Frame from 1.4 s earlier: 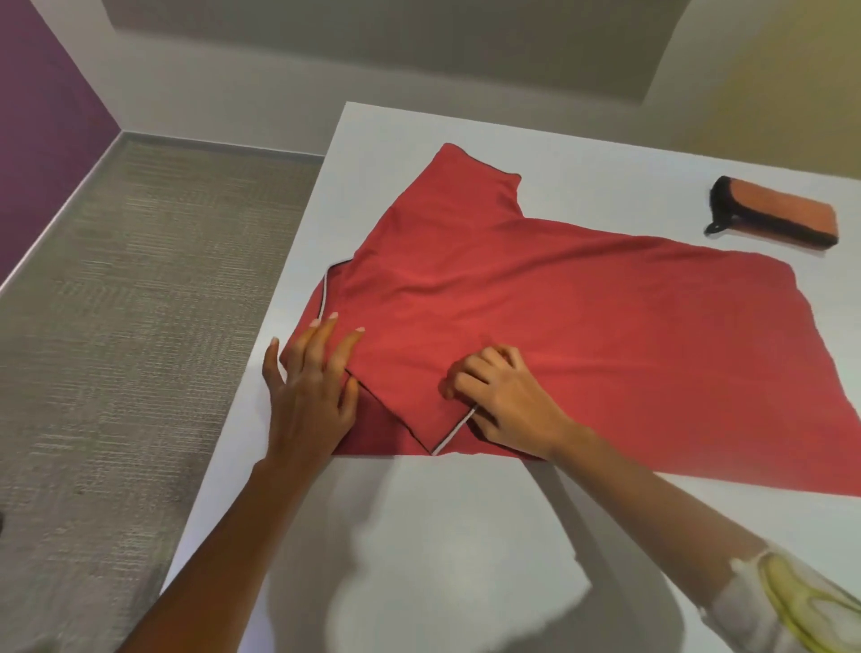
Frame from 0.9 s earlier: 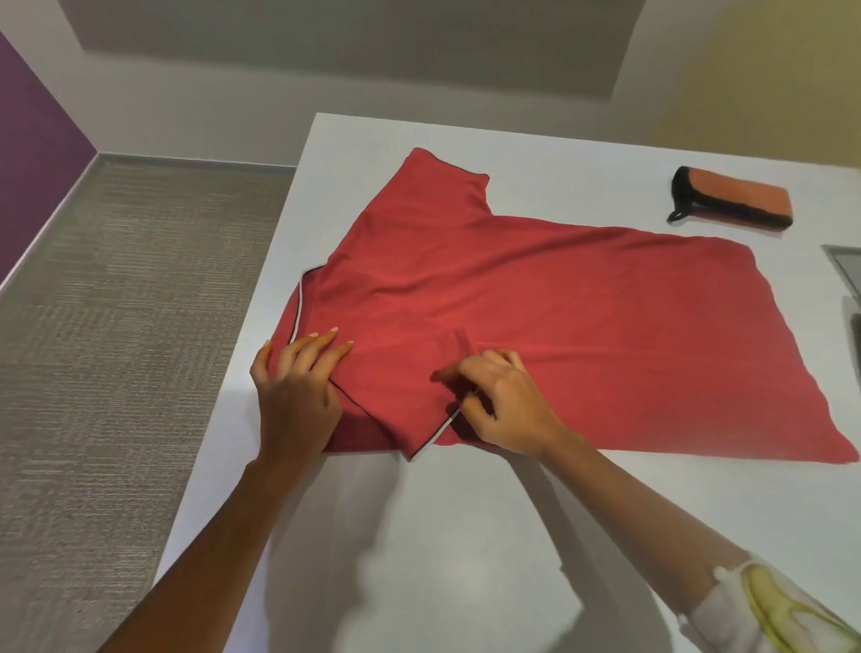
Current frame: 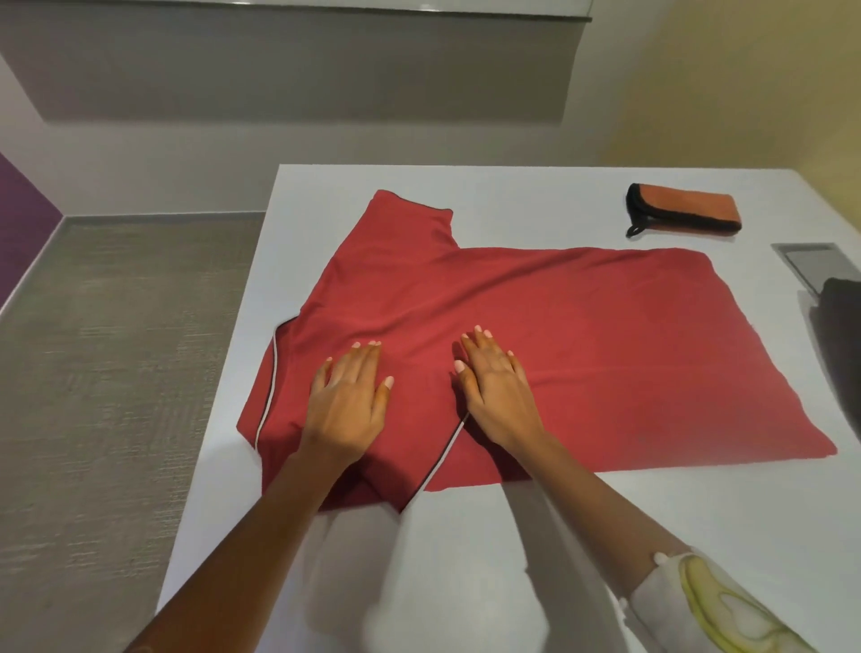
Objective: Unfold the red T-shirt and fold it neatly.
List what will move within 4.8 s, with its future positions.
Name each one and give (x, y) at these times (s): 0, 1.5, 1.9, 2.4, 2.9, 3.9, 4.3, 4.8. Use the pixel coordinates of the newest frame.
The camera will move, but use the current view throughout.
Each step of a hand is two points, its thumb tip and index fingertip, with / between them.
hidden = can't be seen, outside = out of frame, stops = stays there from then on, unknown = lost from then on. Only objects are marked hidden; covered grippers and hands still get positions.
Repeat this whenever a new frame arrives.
red T-shirt: (518, 353) (496, 364) (506, 365) (512, 370) (500, 372) (507, 388) (499, 388) (523, 389)
left hand: (384, 380)/(372, 354) (449, 253)/(442, 241) (499, 260)/(495, 245) (471, 263)/(473, 254) (413, 239)/(405, 226) (409, 370)/(372, 361) (348, 262)/(324, 284) (332, 280)/(331, 288)
right hand: (461, 363)/(462, 336) (647, 281)/(653, 262) (643, 270)/(629, 245) (660, 274)/(657, 268) (692, 288)/(694, 284) (744, 365)/(738, 352) (688, 315)/(680, 307) (443, 300)/(453, 296)

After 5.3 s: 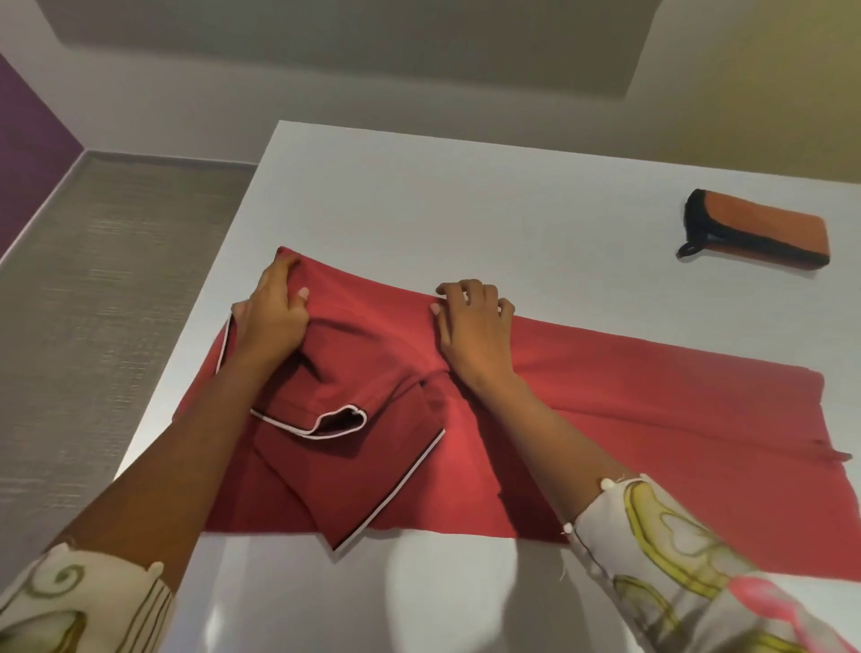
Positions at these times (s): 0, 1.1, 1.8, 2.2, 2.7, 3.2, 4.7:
red T-shirt: (504, 417) (481, 419) (491, 417) (491, 417) (515, 417) (503, 419) (513, 418)
left hand: (298, 291)/(294, 257) (438, 379)/(434, 367) (490, 354)/(483, 297) (453, 333)/(431, 281) (340, 344)/(306, 291) (305, 305)/(293, 285) (393, 341)/(397, 312)
right hand: (444, 306)/(446, 296) (594, 382)/(580, 373) (714, 362)/(755, 356) (659, 343)/(702, 326) (363, 329)/(357, 291) (308, 379)/(322, 332) (401, 343)/(410, 314)

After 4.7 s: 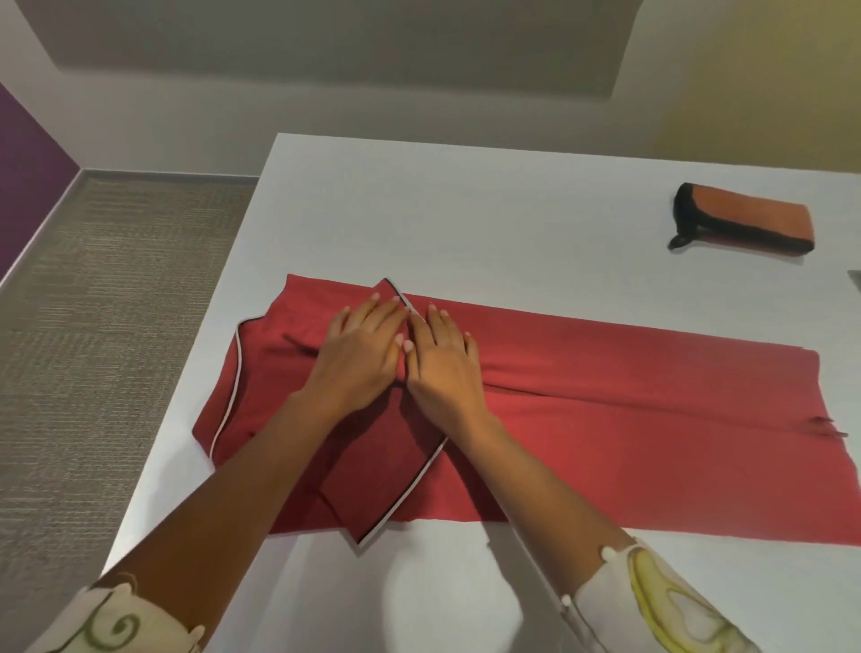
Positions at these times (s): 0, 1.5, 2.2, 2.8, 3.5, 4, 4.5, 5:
red T-shirt: (518, 411) (519, 401) (526, 411) (421, 400) (413, 401) (409, 401) (401, 399) (453, 401)
left hand: (400, 340)/(402, 312) (779, 403)/(821, 393) (739, 357)/(764, 360) (512, 328)/(521, 323) (509, 343)/(520, 323) (520, 371)/(517, 311) (587, 339)/(646, 331) (646, 329)/(651, 328)
right hand: (407, 341)/(415, 314) (805, 456)/outside (824, 440)/(847, 453) (525, 412)/(537, 406) (515, 394)/(520, 385) (525, 417)/(566, 390) (632, 452)/(668, 437) (696, 471)/(704, 476)

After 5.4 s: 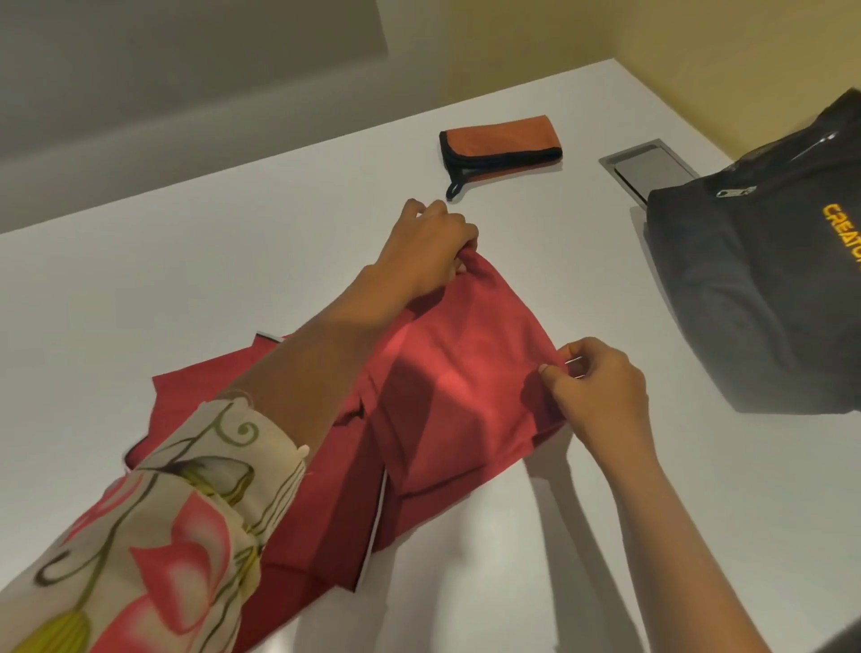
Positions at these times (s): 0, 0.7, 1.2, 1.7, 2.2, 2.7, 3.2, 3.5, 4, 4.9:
red T-shirt: (363, 417) (303, 448) (302, 463) (321, 458) (319, 457) (309, 459) (314, 462) (314, 460) (314, 453) (330, 440)
left hand: (460, 256)/(465, 249) (161, 393)/(191, 379) (183, 422)/(203, 398) (301, 418)/(300, 378) (213, 380)/(197, 375) (184, 362)/(172, 367) (279, 398)/(278, 368) (290, 396)/(282, 359) (326, 407)/(348, 362) (228, 422)/(190, 412)
right hand: (549, 367)/(553, 362) (205, 543)/(217, 538) (263, 474)/(257, 458) (313, 417)/(330, 380) (306, 422)/(330, 381) (316, 356)/(331, 329) (309, 389)/(329, 351) (312, 390)/(334, 352) (337, 421)/(356, 372) (332, 371)/(347, 352)

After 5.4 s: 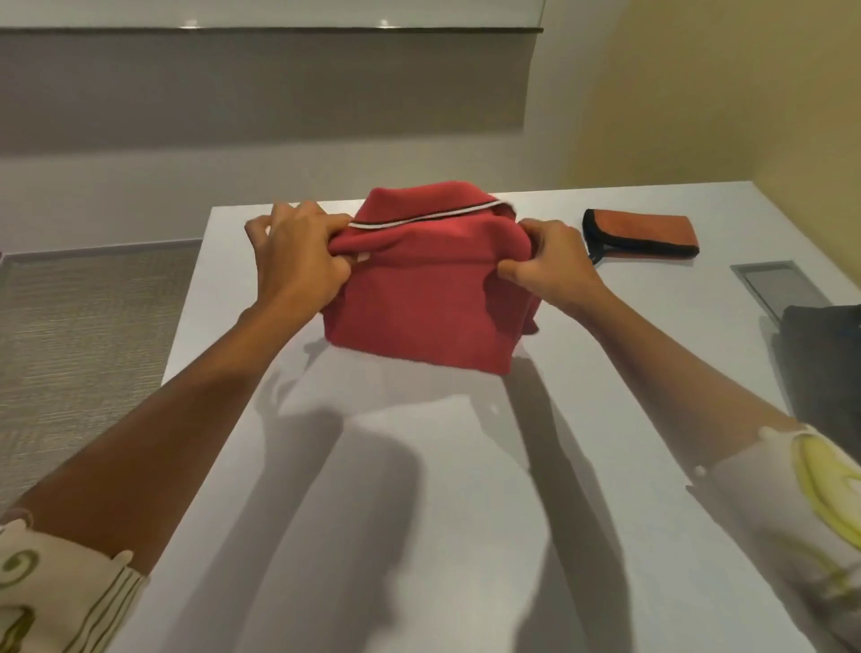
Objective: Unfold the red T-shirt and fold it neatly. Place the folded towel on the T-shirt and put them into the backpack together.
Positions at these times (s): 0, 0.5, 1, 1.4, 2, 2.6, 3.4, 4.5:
red T-shirt: (430, 280) (443, 352) (446, 356) (445, 357) (435, 353) stops
folded orange towel with black trim: (640, 234) (640, 234) (640, 234) (640, 234) (640, 234) (640, 234) (647, 230) (608, 261)
left hand: (354, 241)/(354, 235) (358, 412)/(373, 390) (401, 397)/(392, 390) (390, 399)/(387, 394) (453, 355)/(457, 323) (468, 356)/(458, 329) (600, 227)/(572, 234) (578, 242)/(565, 251)
right hand: (502, 266)/(511, 260) (536, 417)/(536, 399) (463, 397)/(463, 379) (442, 406)/(444, 385) (460, 356)/(470, 321) (475, 343)/(476, 325) (680, 248)/(690, 247) (648, 265)/(649, 270)

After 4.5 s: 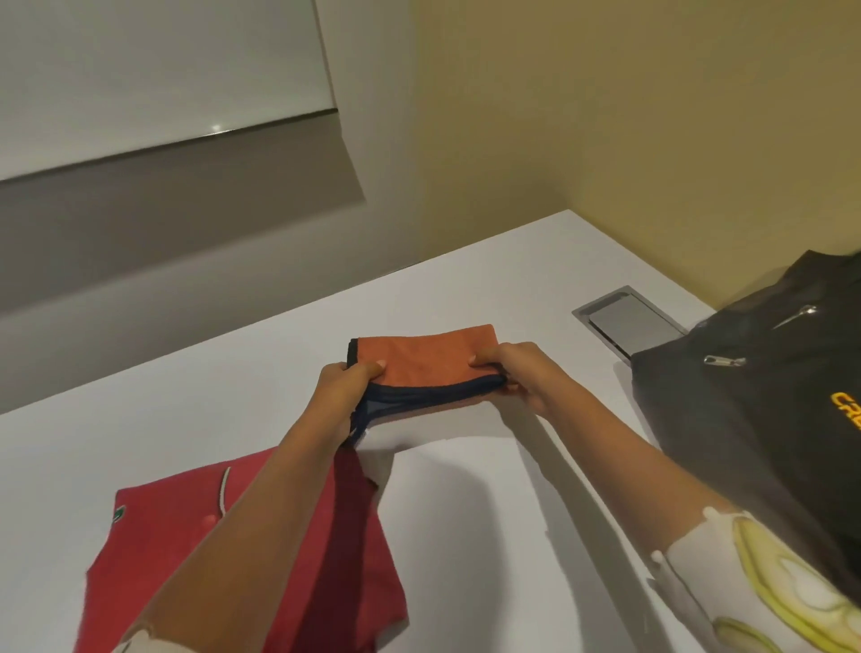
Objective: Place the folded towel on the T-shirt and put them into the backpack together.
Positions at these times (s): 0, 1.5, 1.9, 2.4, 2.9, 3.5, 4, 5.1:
red T-shirt: (242, 572) (224, 599) (209, 621) outside outside outside outside hidden
folded orange towel with black trim: (426, 368) (197, 579) (187, 599) outside outside outside outside hidden
left hand: (378, 365)/(373, 373) (110, 581)/(61, 592) (121, 620)/(99, 627) outside outside outside outside outside
right hand: (467, 365)/(475, 363) (274, 530)/(359, 486) (253, 562)/(327, 536) outside/(244, 635) outside outside/(208, 639) outside/(418, 624) outside

